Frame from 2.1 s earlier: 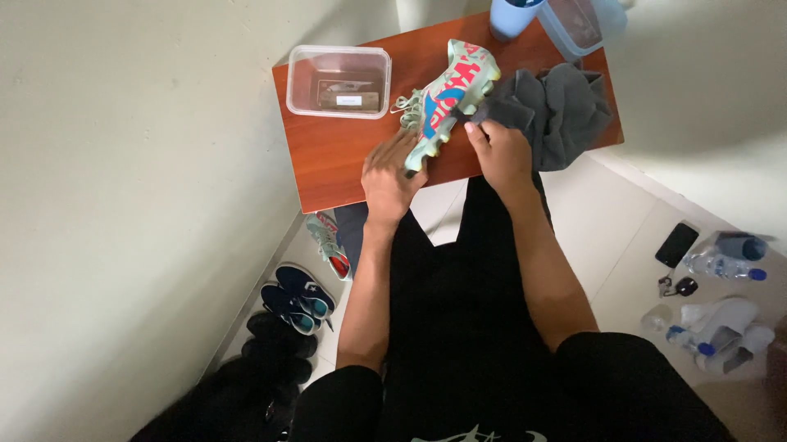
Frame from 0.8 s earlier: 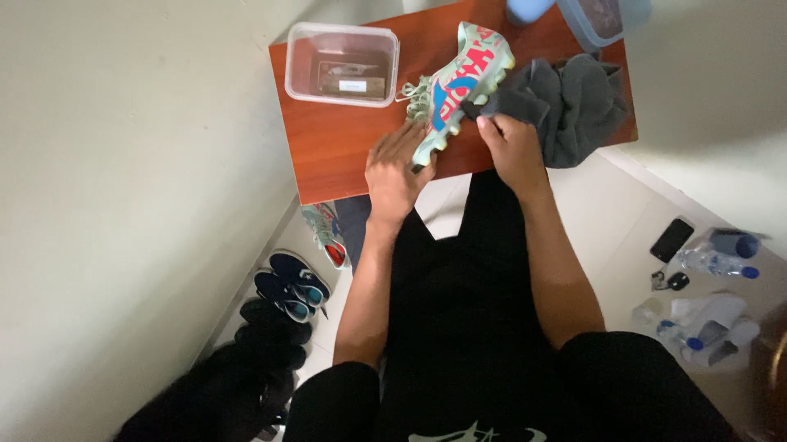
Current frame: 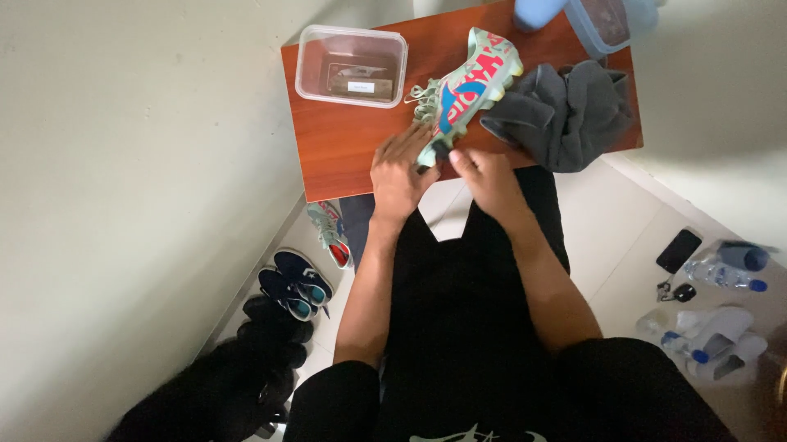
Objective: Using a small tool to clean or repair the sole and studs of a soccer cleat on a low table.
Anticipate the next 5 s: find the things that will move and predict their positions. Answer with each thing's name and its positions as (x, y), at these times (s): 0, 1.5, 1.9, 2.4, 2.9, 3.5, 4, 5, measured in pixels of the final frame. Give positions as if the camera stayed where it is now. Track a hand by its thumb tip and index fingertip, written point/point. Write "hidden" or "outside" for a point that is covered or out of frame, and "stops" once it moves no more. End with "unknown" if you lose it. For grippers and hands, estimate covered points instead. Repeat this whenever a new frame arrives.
mint green soccer cleat with pink and blue print: (465, 91) (466, 90) (467, 95) (470, 93) (481, 95) (467, 114) stops
small black brush: (449, 155) (433, 165) (457, 153) (455, 91) (393, 62) (366, 88) stops
dark gray cloth: (566, 113) (566, 113) (566, 113) (566, 113) (566, 113) (595, 91) (588, 108) (571, 123)
left hand: (444, 158)/(433, 131) (441, 172)/(430, 141) (444, 185)/(430, 143) (453, 178)/(424, 132) (429, 130)/(415, 102) (528, 140)/(529, 121) (549, 163)/(568, 145) (435, 172)/(433, 141)
right hand: (449, 157)/(472, 181) (437, 179)/(461, 197) (458, 167)/(479, 182) (467, 115)/(457, 93) (406, 69)/(407, 68) (531, 89)/(535, 74) (575, 122)/(574, 111) (427, 165)/(432, 158)

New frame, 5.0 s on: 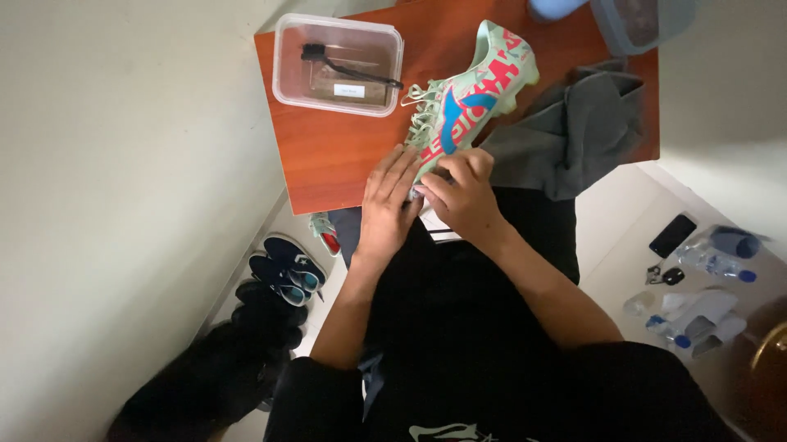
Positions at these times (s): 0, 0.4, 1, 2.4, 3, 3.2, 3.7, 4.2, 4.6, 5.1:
dark gray cloth: (578, 133) (580, 136) (581, 138) (576, 139) (579, 137) (580, 135) (582, 137) (578, 139) (585, 129) (597, 128)
left hand: (425, 188)/(423, 159) (423, 184)/(421, 160) (422, 187)/(418, 160) (421, 186)/(415, 159) (422, 187)/(418, 161) (423, 185)/(419, 159) (424, 186)/(420, 160) (420, 184)/(416, 157) (431, 188)/(422, 157) (500, 199)/(506, 162)
right hand: (416, 186)/(421, 175) (431, 168)/(455, 156) (456, 144)/(468, 149) (448, 170)/(451, 167) (452, 127)/(461, 125) (477, 117)/(482, 115) (458, 149)/(460, 146) (435, 179)/(438, 177) (492, 176)/(496, 169) (531, 155)/(527, 148)

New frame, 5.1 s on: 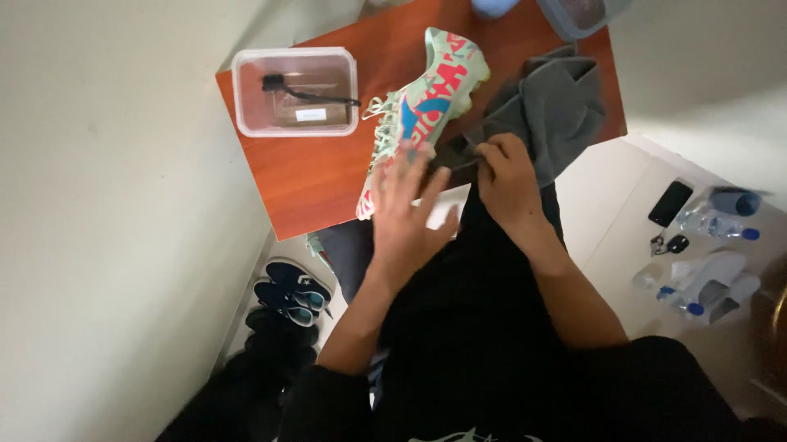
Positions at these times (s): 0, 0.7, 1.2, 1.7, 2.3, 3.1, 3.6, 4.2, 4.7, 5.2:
mint green soccer cleat with pink and blue print: (419, 118) (419, 118) (419, 118) (419, 118) (419, 118) (419, 118) (419, 118) (419, 118) (423, 102) (420, 100)
small black brush: hidden hidden hidden (289, 101) (322, 90) (284, 104) (291, 86) (307, 54) (452, 105) (445, 121)
dark gray cloth: (545, 117) (558, 87) (552, 96) (548, 101) stops
left hand: (456, 201)/(449, 167) (560, 136)/(578, 88) (534, 143)/(537, 105) (333, 140)/(315, 120) (310, 139)/(310, 131) (306, 139)/(304, 132) (310, 138)/(307, 134) (319, 151)/(299, 126) (413, 169)/(400, 131) (408, 159)/(394, 126)
right hand: (484, 152)/(478, 147) (555, 117)/(583, 78) (526, 124)/(559, 77) (346, 108)/(316, 98) (365, 103)/(356, 92) (312, 94)/(313, 99) (323, 83)/(322, 87) (343, 55)/(337, 44) (474, 107)/(468, 106) (458, 119)/(475, 152)

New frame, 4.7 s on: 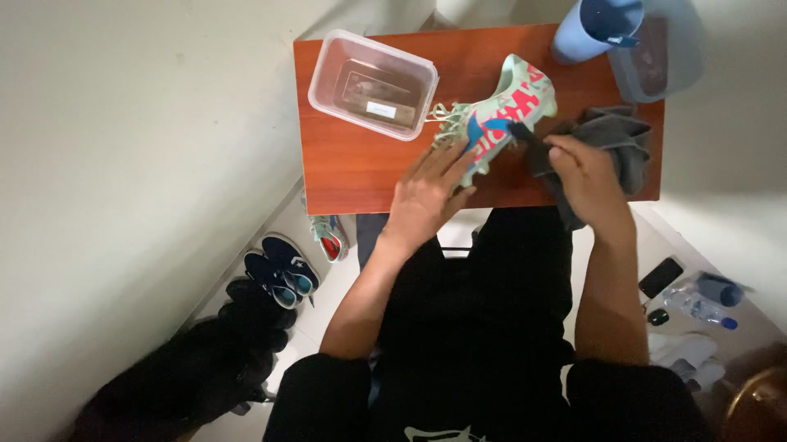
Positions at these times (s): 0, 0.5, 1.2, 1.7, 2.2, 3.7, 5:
mint green soccer cleat with pink and blue print: (489, 129) (490, 126) (488, 124) (490, 120) (490, 115) (498, 115) (500, 110)
small black brush: (535, 141) (517, 153) (504, 157) (517, 153) (508, 176) (499, 162) (502, 155)
right hand: (554, 149)/(543, 145) (530, 155)/(534, 189) (517, 160)/(520, 192) (526, 166)/(521, 192) (518, 180)/(517, 194) (500, 170)/(512, 194) (508, 165)/(505, 186)

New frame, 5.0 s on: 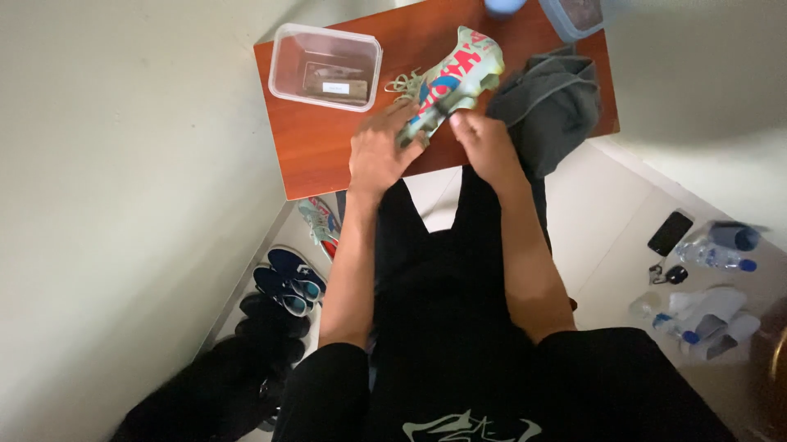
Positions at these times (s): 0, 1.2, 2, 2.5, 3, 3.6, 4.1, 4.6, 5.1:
small black brush: (448, 114) (436, 123) (437, 120) (455, 98) (435, 118) (441, 105) (449, 111) (455, 101) (445, 110)
right hand: (453, 120)/(460, 145) (440, 124)/(463, 147) (446, 124)/(454, 148) (461, 102)/(460, 135) (441, 120)/(451, 145) (449, 109)/(454, 136) (458, 112)/(466, 138) (461, 105)/(469, 136) (454, 113)/(456, 129)

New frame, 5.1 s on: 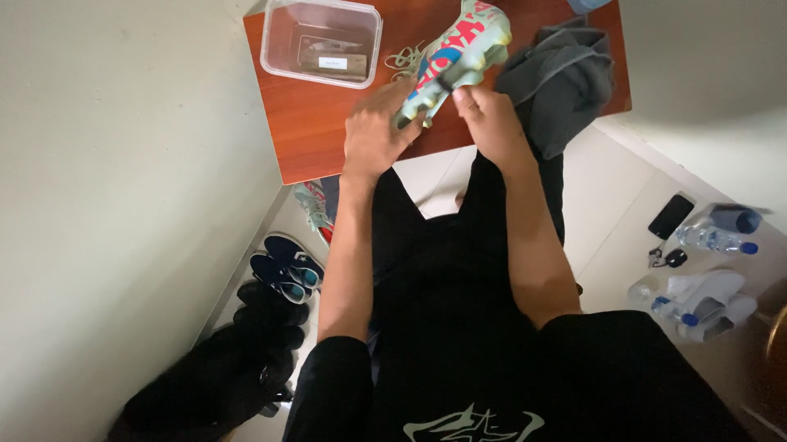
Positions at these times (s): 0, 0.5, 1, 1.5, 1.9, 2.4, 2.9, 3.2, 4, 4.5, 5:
small black brush: (450, 90) (464, 76) (445, 99) (467, 75) (456, 83) (452, 86) (462, 77) (466, 74) (465, 76) (451, 89) (442, 89)
right hand: (459, 93)/(461, 110) (470, 82)/(472, 108) (454, 102)/(461, 127) (474, 80)/(470, 107) (464, 87)/(464, 117) (461, 91)/(460, 116) (470, 84)/(467, 112) (475, 76)/(469, 109) (470, 84)/(469, 114) (457, 89)/(460, 117) (447, 90)/(460, 119)

